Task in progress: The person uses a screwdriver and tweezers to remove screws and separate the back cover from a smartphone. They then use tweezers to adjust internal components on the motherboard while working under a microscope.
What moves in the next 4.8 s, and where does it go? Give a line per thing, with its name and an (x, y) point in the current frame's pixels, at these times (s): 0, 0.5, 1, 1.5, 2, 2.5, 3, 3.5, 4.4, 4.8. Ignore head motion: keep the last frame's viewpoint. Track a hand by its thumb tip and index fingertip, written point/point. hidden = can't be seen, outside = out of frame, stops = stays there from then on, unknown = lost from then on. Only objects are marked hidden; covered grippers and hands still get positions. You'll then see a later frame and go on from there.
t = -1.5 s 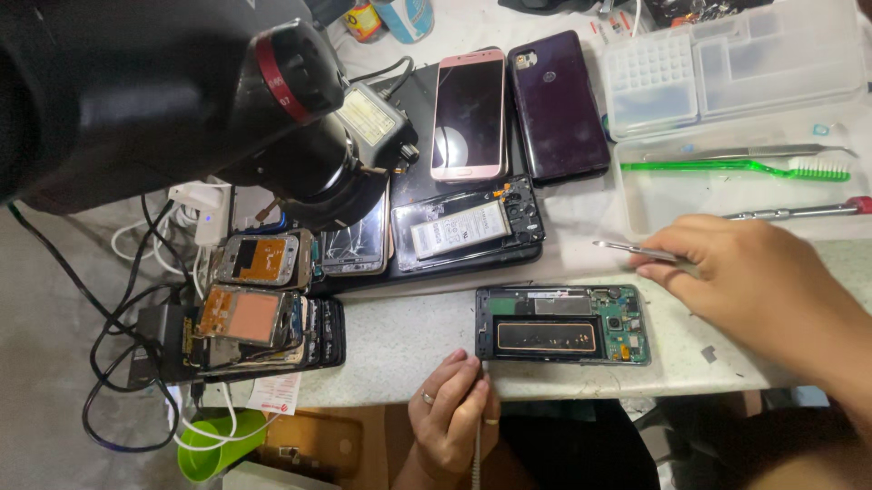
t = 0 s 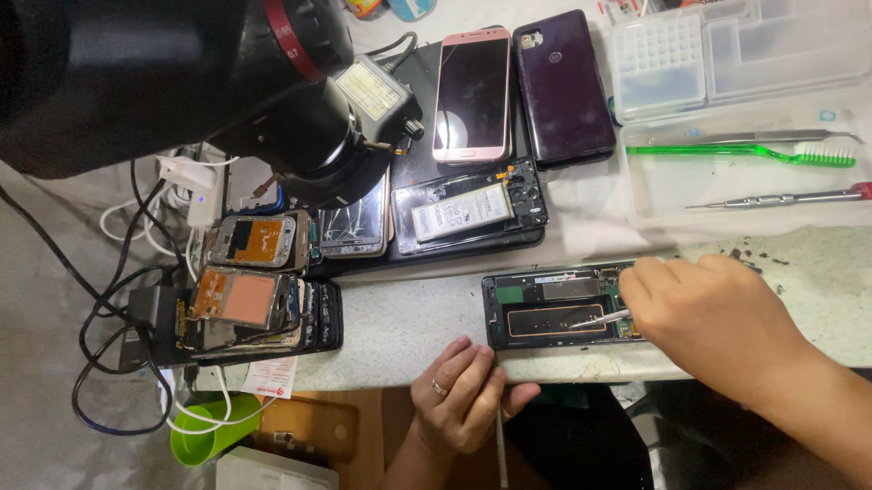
silver metal precision blade tool: (616, 316) (622, 316) (645, 294) (625, 279) (647, 279) (734, 211) (760, 201) (836, 103) (741, 208) (670, 269)
tiny black phone component: hidden hidden hidden hidden hidden (677, 261) (695, 256) (744, 156) (638, 200) (638, 200)
right hand: (660, 301)/(653, 297) (665, 298)/(657, 296) (649, 291)/(645, 270) (637, 285)/(636, 262) (646, 288)/(647, 268) (696, 240)/(682, 250) (715, 238)/(704, 247) (760, 139)/(761, 145) (703, 228)/(694, 226) (659, 289)/(655, 269)

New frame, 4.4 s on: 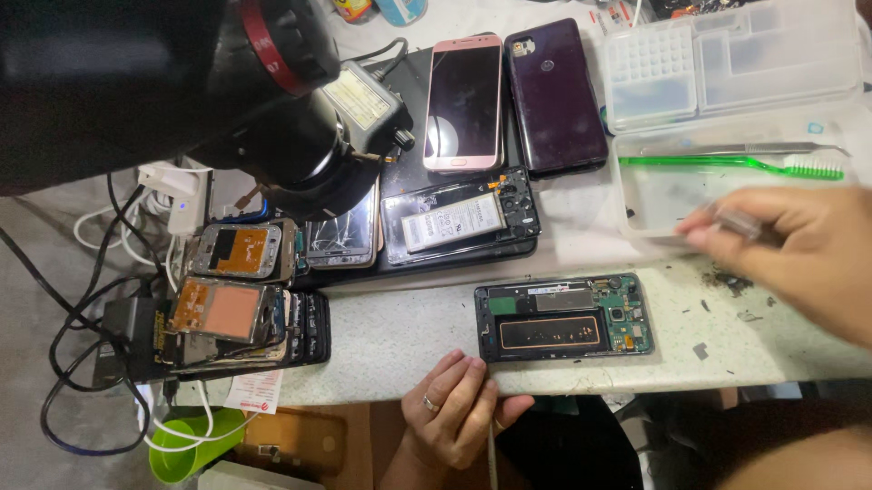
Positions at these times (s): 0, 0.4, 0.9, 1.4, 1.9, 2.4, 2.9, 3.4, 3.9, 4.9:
silver metal precision blade tool: (736, 223) (665, 284) (654, 303) (639, 312) (627, 336) (630, 335) (669, 294) (631, 320) (612, 346) (625, 304)
right hand: (698, 243)/(689, 240) (654, 305)/(649, 284) (644, 324)/(646, 303) (643, 327)/(648, 308) (667, 333)/(650, 318) (659, 345)/(643, 315) (664, 313)/(667, 299) (647, 333)/(643, 310) (660, 335)/(658, 335) (629, 309)/(629, 288)

